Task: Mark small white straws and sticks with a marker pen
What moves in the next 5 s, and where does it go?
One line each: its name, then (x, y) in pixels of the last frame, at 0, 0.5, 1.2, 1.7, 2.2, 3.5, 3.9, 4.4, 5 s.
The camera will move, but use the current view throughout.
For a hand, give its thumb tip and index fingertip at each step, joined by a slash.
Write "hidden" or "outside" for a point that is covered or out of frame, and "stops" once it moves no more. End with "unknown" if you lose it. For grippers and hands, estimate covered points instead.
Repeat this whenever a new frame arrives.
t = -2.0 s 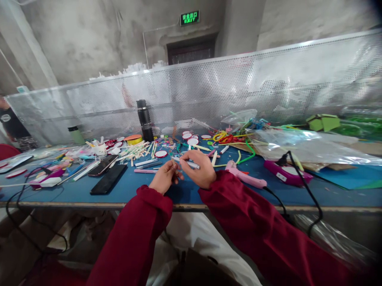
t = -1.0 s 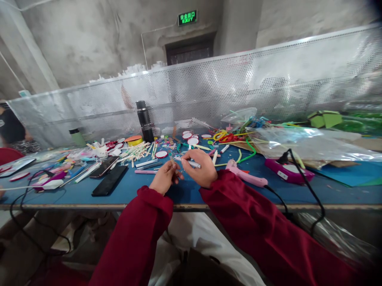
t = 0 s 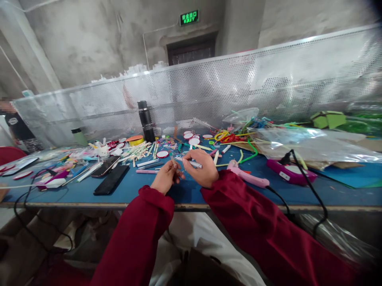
white marker pen: (190, 162) (189, 163) (189, 162) (188, 163) (191, 161) (190, 162) (190, 161) (190, 156) (195, 150)
small pale stick: (173, 160) (173, 160) (173, 159) (173, 160) (173, 159) (173, 160) (173, 161) (174, 161) (180, 153)
left hand: (181, 162)/(179, 168) (181, 162)/(179, 168) (181, 162)/(179, 168) (182, 162)/(180, 168) (181, 162)/(179, 168) (179, 163)/(179, 167) (179, 163)/(180, 168) (181, 163)/(180, 168) (188, 153)/(186, 158)
right hand: (184, 160)/(185, 165) (183, 160)/(185, 165) (183, 159)/(184, 165) (182, 159)/(183, 164) (184, 158)/(184, 163) (187, 160)/(187, 161) (187, 160)/(187, 160) (184, 153)/(180, 151) (186, 146)/(187, 142)

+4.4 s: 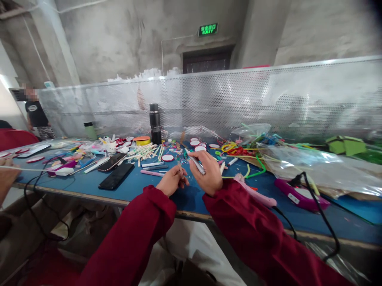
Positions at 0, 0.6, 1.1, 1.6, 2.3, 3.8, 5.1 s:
white marker pen: (197, 164) (202, 158) (197, 160) (197, 162) (195, 160) stops
small pale stick: (180, 166) (187, 159) (185, 158) stops
left hand: (186, 169)/(185, 174) (194, 160)/(192, 165) (191, 158)/(190, 163) (188, 159)/(189, 163) (191, 157)/(189, 164) stops
right hand: (192, 160)/(188, 158) (194, 153)/(195, 150) (191, 157)/(192, 157) (191, 158)/(191, 156) (191, 157)/(192, 160) stops

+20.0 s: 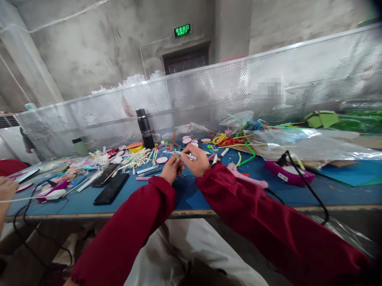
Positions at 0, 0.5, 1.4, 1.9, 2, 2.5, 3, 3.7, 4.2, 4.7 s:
white marker pen: (187, 156) (186, 156) (186, 157) (187, 157) (186, 157) (189, 153) (192, 151) (195, 149) (193, 151) (190, 154)

